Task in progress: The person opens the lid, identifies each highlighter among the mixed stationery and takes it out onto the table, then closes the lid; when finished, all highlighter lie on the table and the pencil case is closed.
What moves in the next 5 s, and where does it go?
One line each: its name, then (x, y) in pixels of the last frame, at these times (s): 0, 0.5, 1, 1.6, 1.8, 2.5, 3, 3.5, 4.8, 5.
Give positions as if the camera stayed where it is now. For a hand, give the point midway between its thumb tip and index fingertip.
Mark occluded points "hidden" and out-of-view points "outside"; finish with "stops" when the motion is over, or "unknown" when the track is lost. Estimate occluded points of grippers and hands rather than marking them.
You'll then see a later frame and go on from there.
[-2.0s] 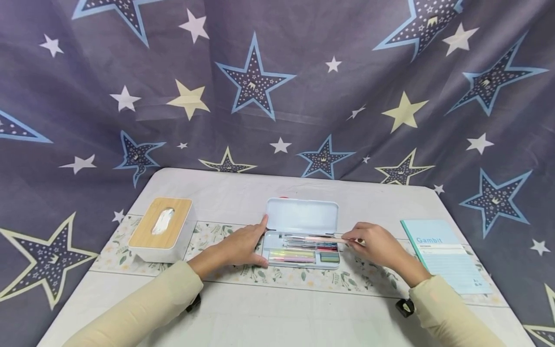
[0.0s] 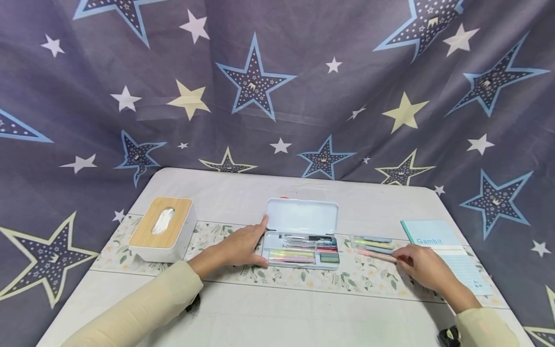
pink highlighter: (292, 259) (292, 259) (292, 259) (292, 259) (292, 259) (292, 259) (292, 259) (292, 260) (322, 251) (331, 249)
right hand: (387, 259) (388, 255) (379, 247) (337, 243) (324, 248) (303, 259) (301, 258) (301, 257) (335, 250) (343, 250)

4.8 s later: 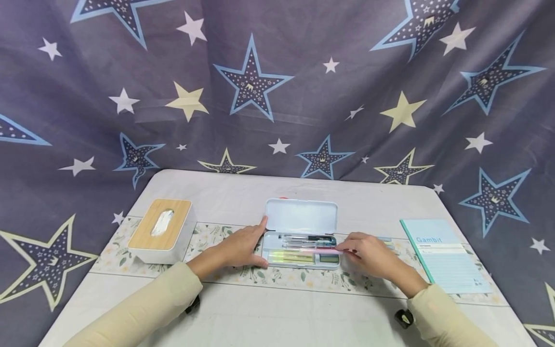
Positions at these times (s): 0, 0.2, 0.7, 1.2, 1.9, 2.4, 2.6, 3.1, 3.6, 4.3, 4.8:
pink highlighter: (322, 251) (330, 249) (342, 249) (362, 253) (374, 256) (377, 256) stops
right hand: (334, 250) (343, 250) (354, 251) (371, 254) (387, 257) (390, 256) (390, 254) (364, 252) (332, 249) (305, 256) (300, 259)

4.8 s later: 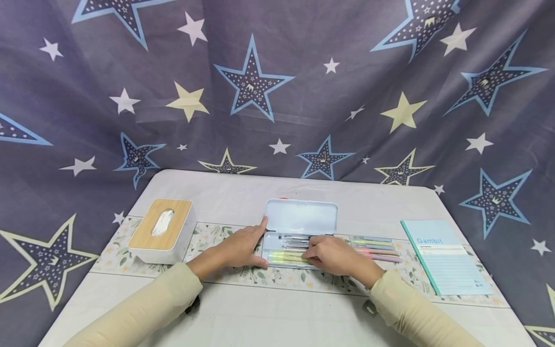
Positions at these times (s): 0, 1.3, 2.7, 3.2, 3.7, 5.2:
yellow highlighter: (290, 256) (288, 256) (293, 255) (306, 255) (329, 258) (378, 262)
right hand: (300, 259) (300, 260) (312, 257) (325, 259) (344, 259) (389, 265)

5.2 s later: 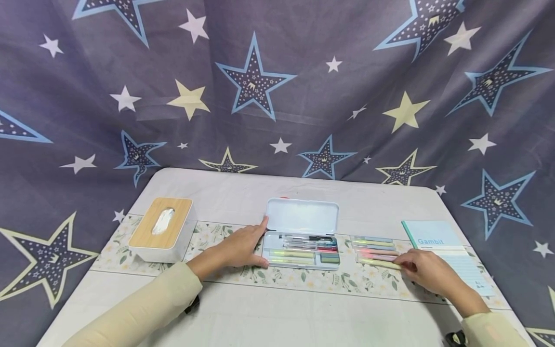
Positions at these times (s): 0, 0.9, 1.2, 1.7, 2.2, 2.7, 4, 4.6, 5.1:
right hand: (390, 266) (382, 259) (366, 256) (338, 256) (315, 257) (307, 260) (305, 264) (303, 262) (305, 259)

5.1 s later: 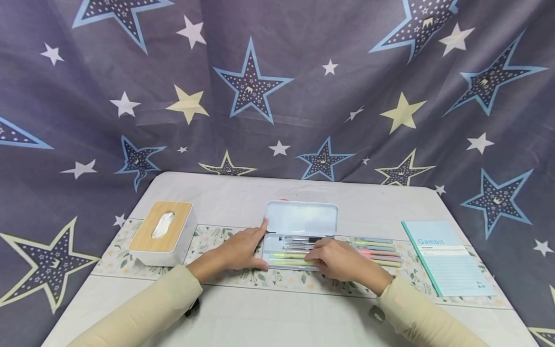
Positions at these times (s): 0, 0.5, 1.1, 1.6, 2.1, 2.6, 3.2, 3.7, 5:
yellow highlighter: (291, 260) (303, 256) (331, 255) (355, 255) (365, 262) (375, 266) stops
right hand: (304, 260) (318, 258) (344, 254) (368, 256) (380, 262) (388, 266) (389, 268) (384, 263) (310, 257)

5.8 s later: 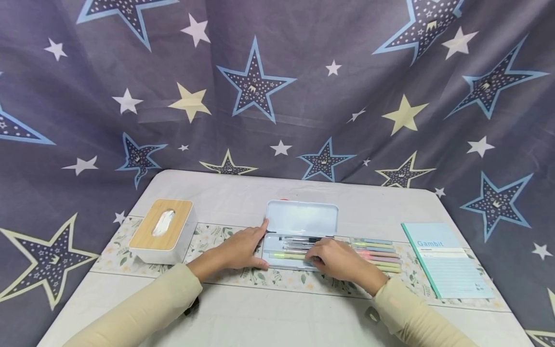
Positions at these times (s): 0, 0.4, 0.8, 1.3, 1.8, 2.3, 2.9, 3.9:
yellow highlighter: (290, 256) (291, 257) (291, 258) (291, 259) (300, 256) (313, 253) (339, 250) (376, 261)
right hand: (304, 259) (301, 257) (300, 258) (304, 259) (311, 256) (325, 253) (351, 253) (384, 264)

